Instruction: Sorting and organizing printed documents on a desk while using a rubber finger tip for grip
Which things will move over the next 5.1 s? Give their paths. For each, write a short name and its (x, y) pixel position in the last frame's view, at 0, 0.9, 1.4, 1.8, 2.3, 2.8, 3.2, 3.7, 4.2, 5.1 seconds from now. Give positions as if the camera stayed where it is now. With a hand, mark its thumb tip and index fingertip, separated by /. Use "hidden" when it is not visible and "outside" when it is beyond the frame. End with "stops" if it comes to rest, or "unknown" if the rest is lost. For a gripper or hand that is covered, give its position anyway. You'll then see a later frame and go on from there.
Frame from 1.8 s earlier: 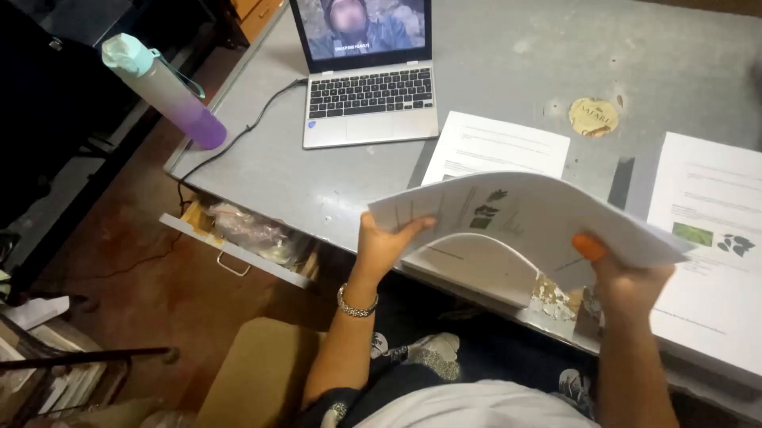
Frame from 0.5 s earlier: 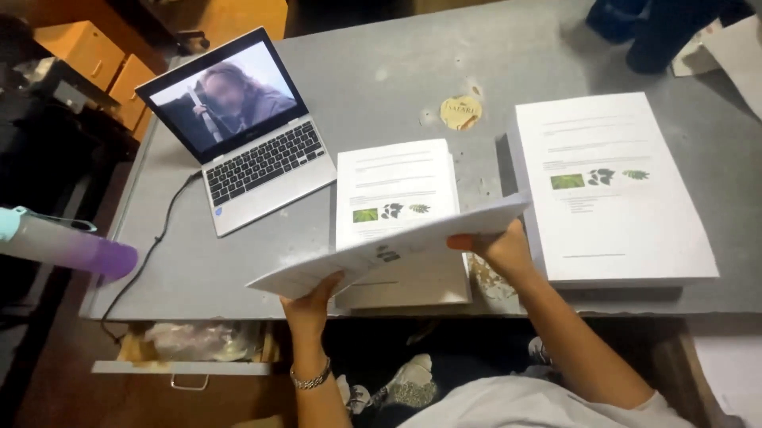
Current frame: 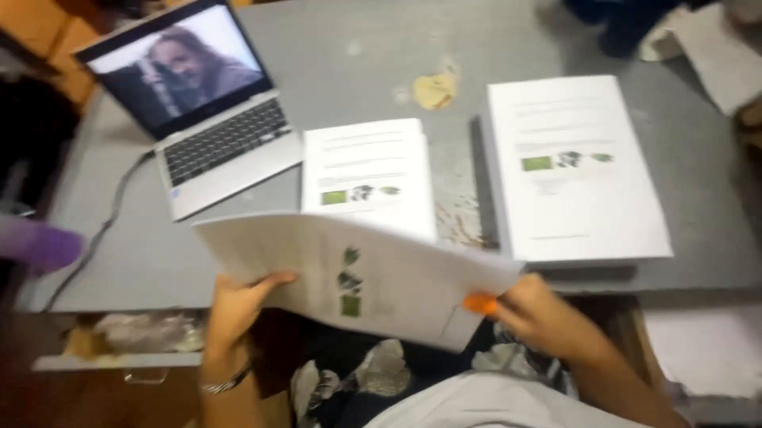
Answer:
bundle of printed sheets with leaf pictures: (363, 279) (601, 164) (601, 136) (579, 135) (571, 141) (567, 145) (566, 152) stops
left hand: (292, 275)/(279, 257) (368, 29)/(405, 16) (463, 83)/(468, 78) (477, 86)/(484, 75) (483, 93)/(479, 79) (485, 94)/(479, 81) (486, 91)/(481, 75) (482, 85)/(474, 75) (419, 205)/(421, 182) (404, 287)/(375, 231)
right hand: (474, 305)/(465, 298) (654, 258)/(636, 298) (630, 238)/(624, 239) (610, 217)/(602, 229) (609, 240)/(605, 251) (605, 229)/(618, 246) (608, 229)/(595, 236) (692, 223)/(656, 244) (466, 288)/(461, 278) (411, 266)/(406, 236)

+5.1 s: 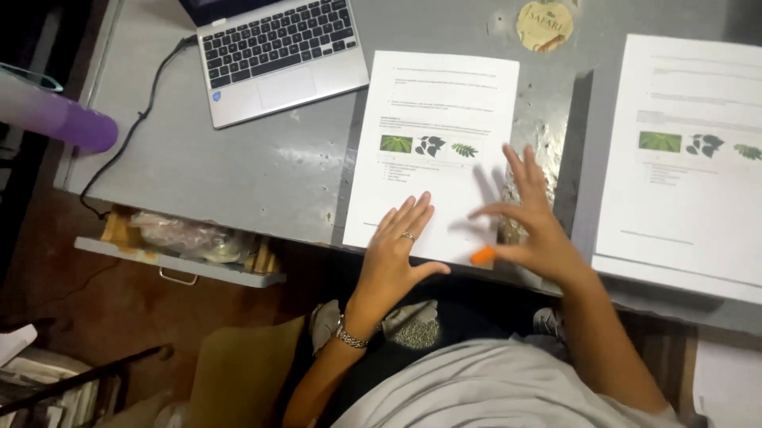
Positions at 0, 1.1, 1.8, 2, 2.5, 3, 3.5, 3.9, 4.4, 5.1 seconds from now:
bundle of printed sheets with leaf pictures: (430, 156) (431, 156) (432, 155) (430, 159) (430, 157) (432, 157) (432, 158) (432, 156) (434, 155) (400, 286)
left hand: (452, 275)/(435, 207) (421, 240)/(433, 208) (444, 258)/(434, 206) (410, 242)/(432, 207) (411, 240)/(432, 206) (412, 241)/(434, 205) (417, 241)/(432, 207) (416, 241)/(431, 208) (422, 257)/(431, 205) (294, 260)/(284, 237)
right hand: (467, 256)/(469, 221) (478, 263)/(479, 241) (456, 235)/(472, 226) (478, 274)/(488, 243) (482, 274)/(491, 244) (484, 268)/(489, 239) (486, 274)/(493, 246) (474, 243)/(489, 215) (419, 233)/(426, 219) (535, 296)/(495, 262)

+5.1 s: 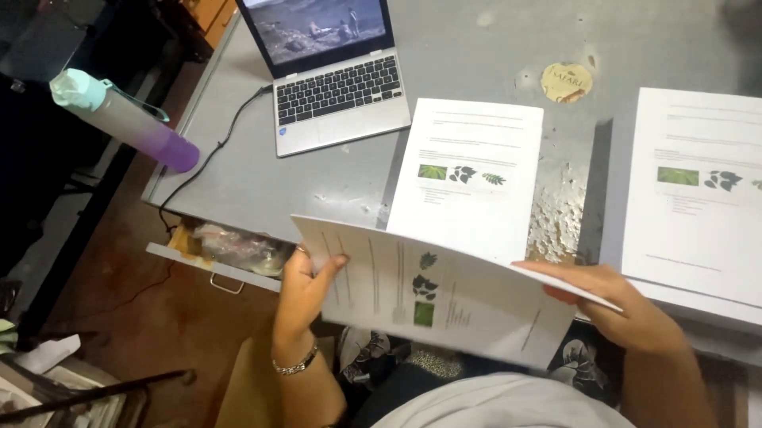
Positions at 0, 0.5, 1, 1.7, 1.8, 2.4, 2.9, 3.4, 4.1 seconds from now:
bundle of printed sheets with leaf pictures: (435, 291) (472, 213) (465, 225) (473, 241) (518, 244) outside (734, 200) (726, 202) (725, 200)
left hand: (343, 256)/(335, 238) (391, 233)/(376, 221) (387, 238)/(366, 235) (408, 209)/(376, 188) (472, 184)/(452, 154) (626, 103)/(628, 104) (623, 117)/(645, 111) (636, 132)/(618, 121) (636, 134)/(622, 120)
right hand: (564, 295)/(525, 266) (535, 229)/(564, 202) (540, 246)/(564, 227) (606, 316)/(605, 298) (656, 338)/(641, 321) outside (754, 321)/(755, 322) (749, 308)/(747, 316) (749, 319)/(754, 317)

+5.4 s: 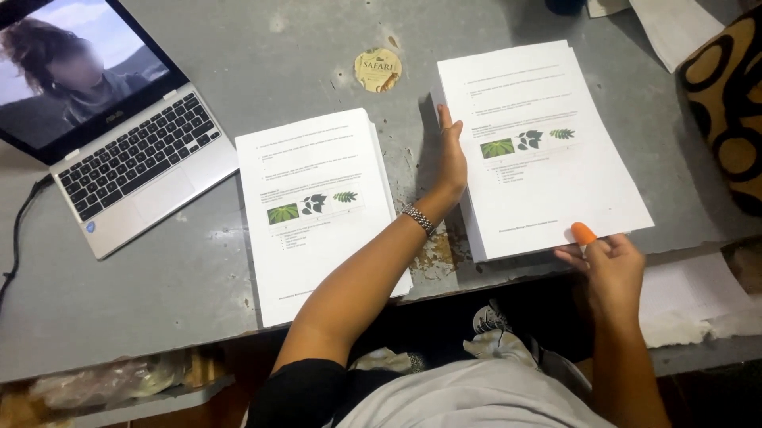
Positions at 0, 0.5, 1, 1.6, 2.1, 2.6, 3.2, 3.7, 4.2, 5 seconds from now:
left hand: (455, 120)/(439, 106) (455, 120)/(439, 106) (456, 120)/(439, 106) (448, 116)/(435, 93) (455, 116)/(440, 92) (407, 222)/(405, 175) (357, 301)/(356, 278) (368, 301)/(345, 263) (344, 295)/(344, 261) (347, 294)/(344, 264)
right hand: (578, 231)/(585, 238) (575, 232)/(577, 239) (649, 233)/(626, 251) (610, 99)/(585, 69) (615, 93)/(589, 73) (522, 277)/(513, 266) (411, 302)/(394, 273) (406, 306)/(386, 276) (397, 313)/(396, 277) (388, 302)/(391, 269)

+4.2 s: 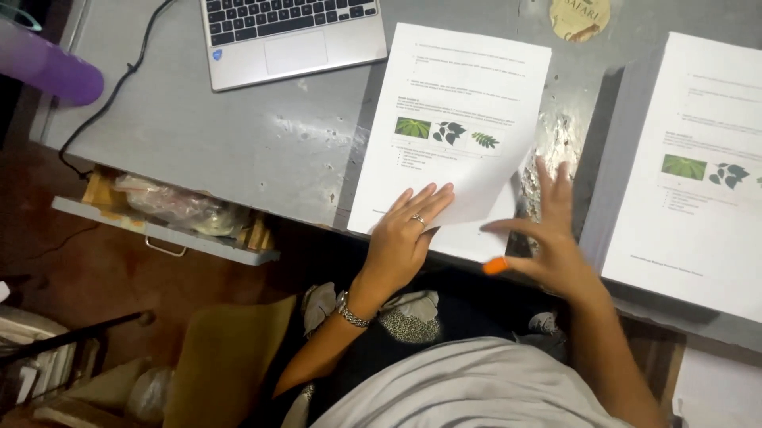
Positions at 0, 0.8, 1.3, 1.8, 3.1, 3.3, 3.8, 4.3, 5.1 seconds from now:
bundle of printed sheets with leaf pictures: (448, 141) (447, 143) (444, 144) (447, 144) (446, 143) (446, 144) (444, 143) (445, 145) (397, 179)
left hand: (435, 226)/(455, 193) (438, 226)/(453, 196) (444, 222)/(453, 194) (441, 225)/(452, 196) (459, 249)/(453, 194) (434, 223)/(452, 195) (444, 222)/(451, 195) (441, 228)/(449, 197) (354, 236)/(311, 188)
right hand: (479, 269)/(493, 234) (481, 253)/(500, 224) (485, 261)/(492, 223) (490, 261)/(500, 232) (473, 240)/(494, 217) (489, 262)/(500, 234) (486, 260)/(490, 227) (488, 224)/(515, 182) (495, 250)/(482, 224)

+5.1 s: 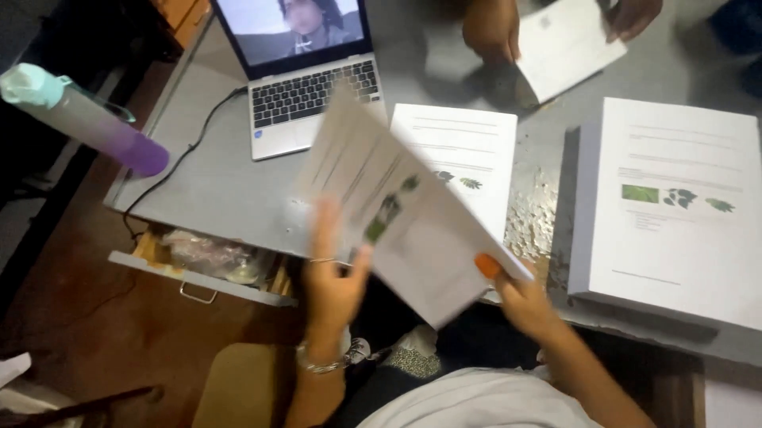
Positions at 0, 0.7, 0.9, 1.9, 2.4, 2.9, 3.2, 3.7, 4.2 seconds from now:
bundle of printed sheets with leaf pictures: (405, 216) (449, 225) (445, 227) (439, 232) (428, 231) (435, 273) (440, 260) (477, 262) outside
left hand: (370, 251)/(338, 207) (374, 247)/(354, 257) (366, 245)/(352, 237) (368, 242)/(358, 234) (353, 244)/(340, 244) (355, 251)/(336, 226) (367, 227)/(352, 202) (416, 215)/(394, 182) (606, 40)/(615, 41)
right hand: (494, 274)/(480, 252) (533, 250)/(544, 238) (533, 253)/(539, 238) (514, 249)/(517, 238) (513, 258)/(511, 242) (560, 348)/(556, 332) (554, 362)/(549, 346) (587, 343)/(569, 310) outside

